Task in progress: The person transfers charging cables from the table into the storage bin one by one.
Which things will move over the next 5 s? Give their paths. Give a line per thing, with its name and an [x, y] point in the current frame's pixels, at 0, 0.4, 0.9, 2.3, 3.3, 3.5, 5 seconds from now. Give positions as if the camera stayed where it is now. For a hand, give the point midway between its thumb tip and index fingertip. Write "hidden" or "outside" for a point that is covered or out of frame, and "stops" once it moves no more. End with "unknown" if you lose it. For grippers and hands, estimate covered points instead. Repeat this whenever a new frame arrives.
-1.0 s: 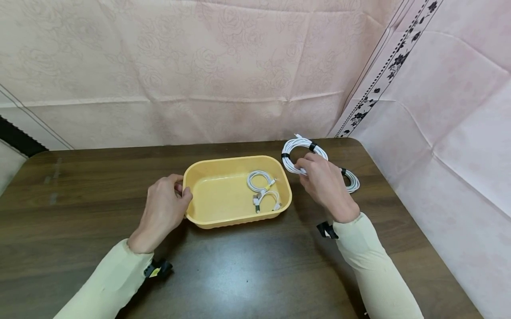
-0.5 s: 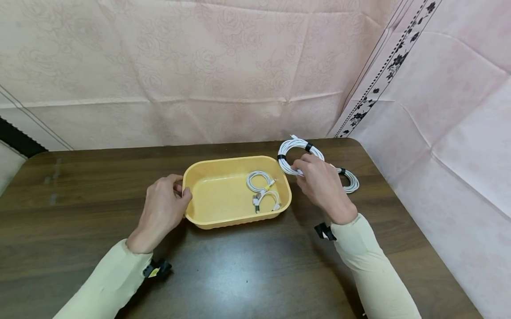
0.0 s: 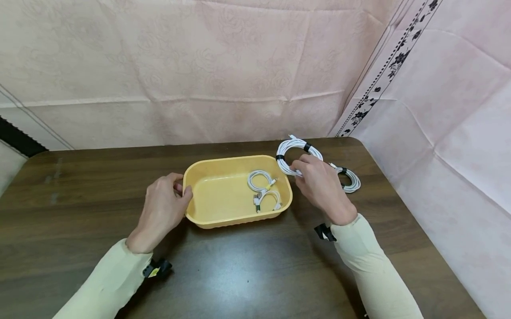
large white cable coil with black straps: [299, 157] [298, 156] [297, 156] [289, 157] [284, 158] [283, 159] [275, 163]
right hand: [293, 174] [292, 173] [291, 173] [285, 174] [280, 177] [280, 178] [272, 182]

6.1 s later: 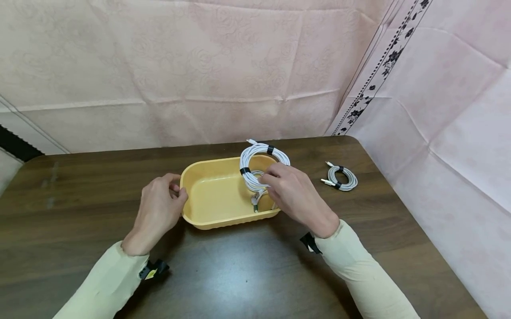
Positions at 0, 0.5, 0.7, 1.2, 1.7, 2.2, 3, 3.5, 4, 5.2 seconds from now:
large white cable coil with black straps: [265, 166] [261, 167] [259, 168] [255, 168] [251, 170] [247, 171] [239, 177] [237, 180] [232, 183] [227, 186]
right hand: [264, 184] [261, 186] [260, 186] [254, 188] [250, 189] [248, 192] [240, 196] [238, 199] [235, 202] [235, 205]

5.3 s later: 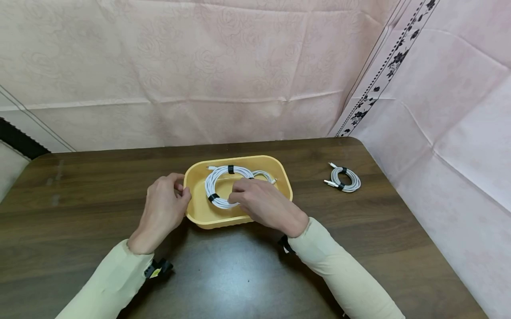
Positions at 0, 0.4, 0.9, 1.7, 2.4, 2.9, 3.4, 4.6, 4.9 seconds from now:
large white cable coil with black straps: [230, 186] [228, 188] [226, 190] [225, 191] stops

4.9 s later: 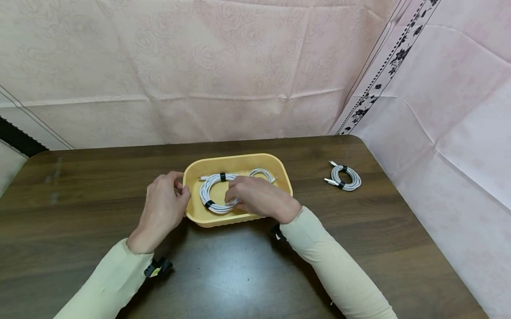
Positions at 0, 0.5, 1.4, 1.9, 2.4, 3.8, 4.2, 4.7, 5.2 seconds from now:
right hand: [233, 209] [234, 207] [235, 204] [239, 204] [244, 201] [258, 200] [260, 200] [263, 200] [268, 195]

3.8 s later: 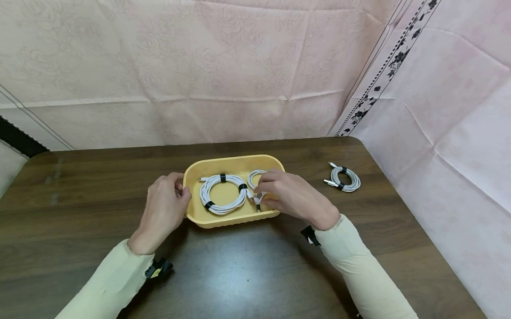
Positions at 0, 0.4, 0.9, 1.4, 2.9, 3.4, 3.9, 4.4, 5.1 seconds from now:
right hand: [258, 201] [260, 201] [263, 201] [268, 196] [280, 187] [282, 185] [284, 183] [287, 182] [291, 180]

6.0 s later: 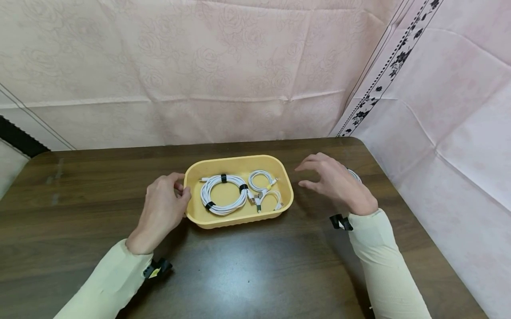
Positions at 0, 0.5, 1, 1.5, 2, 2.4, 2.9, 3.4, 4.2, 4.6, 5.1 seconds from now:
right hand: [296, 178] [299, 177] [301, 176] [304, 175] [310, 173] [314, 172] [321, 170] [322, 168] [326, 170] [329, 170] [331, 171]

